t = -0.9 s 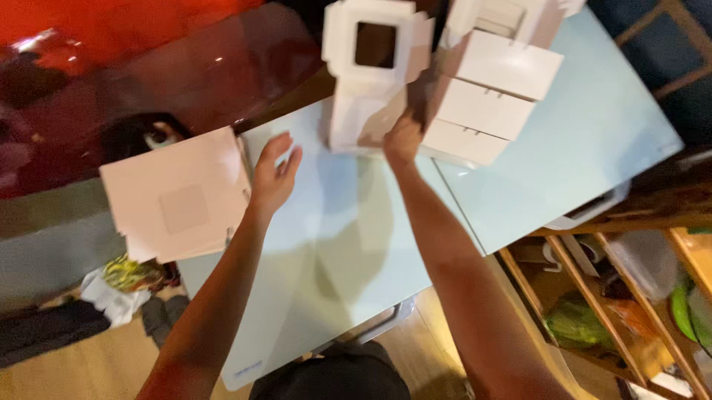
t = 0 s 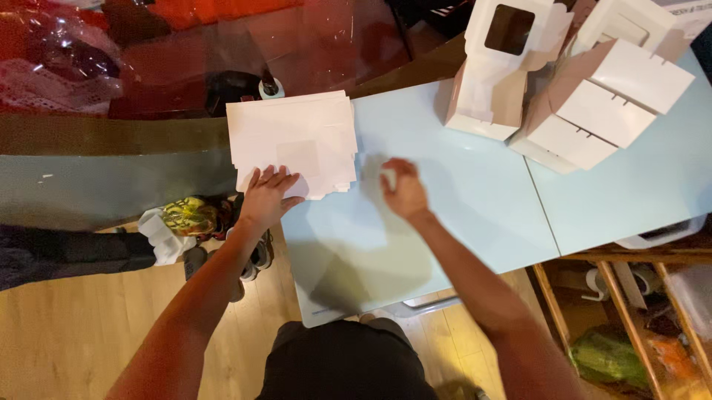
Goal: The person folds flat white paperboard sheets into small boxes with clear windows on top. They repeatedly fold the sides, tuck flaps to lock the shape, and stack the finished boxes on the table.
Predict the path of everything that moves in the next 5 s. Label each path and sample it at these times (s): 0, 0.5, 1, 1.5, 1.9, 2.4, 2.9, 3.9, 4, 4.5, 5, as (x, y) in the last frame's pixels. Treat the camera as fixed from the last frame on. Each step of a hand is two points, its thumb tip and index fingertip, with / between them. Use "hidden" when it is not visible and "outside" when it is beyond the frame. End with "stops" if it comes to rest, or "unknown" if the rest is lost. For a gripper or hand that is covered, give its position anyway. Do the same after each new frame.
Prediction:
white paperboard box blank with window: (293, 144) (344, 233) (388, 248) (401, 248) (395, 253) (411, 228) (395, 245) (409, 233) (409, 231) (405, 228) (402, 229)
left hand: (301, 201)/(295, 175) (316, 182)/(317, 177) (455, 166)/(449, 161) (447, 164)/(452, 161) (411, 172)/(427, 163) (408, 143)/(428, 136) (361, 241)/(392, 240) (340, 220)/(338, 198) (338, 212)/(336, 195) (383, 224)/(382, 187) (379, 231)/(372, 180)
right hand: (385, 175)/(388, 165) (412, 209)/(421, 206) (459, 242)/(501, 231) (466, 181)/(468, 170) (436, 192)/(441, 174) (387, 258)/(401, 218) (386, 248)/(389, 216) (404, 289)/(392, 272) (406, 284)/(394, 265) (420, 280)/(431, 255) (427, 227)/(470, 204)

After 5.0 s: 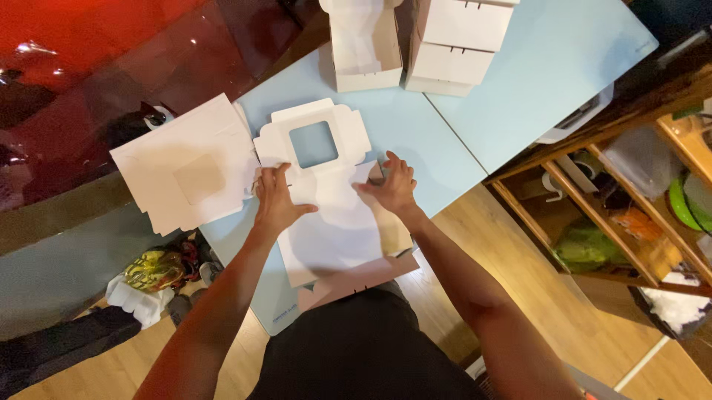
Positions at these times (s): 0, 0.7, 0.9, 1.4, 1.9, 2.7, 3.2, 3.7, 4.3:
white paperboard box blank with window: (330, 200) (344, 206) (345, 212) (346, 211) (352, 212) (350, 207) (354, 190) (353, 189) (345, 179)
left hand: (315, 210)/(287, 164) (300, 159)/(291, 148) (325, 166)/(315, 140) (306, 204)/(282, 196) (344, 211)/(330, 186) (314, 249)/(299, 234) (343, 247)/(332, 212) (296, 271)/(292, 269) (302, 263)/(296, 244)
right hand: (358, 189)/(390, 151) (375, 148)/(376, 129) (349, 163)/(361, 130) (380, 196)/(404, 187) (356, 209)/(369, 189) (388, 254)/(394, 248) (351, 243)/(367, 216) (388, 273)/(397, 274) (368, 270)/(373, 255)

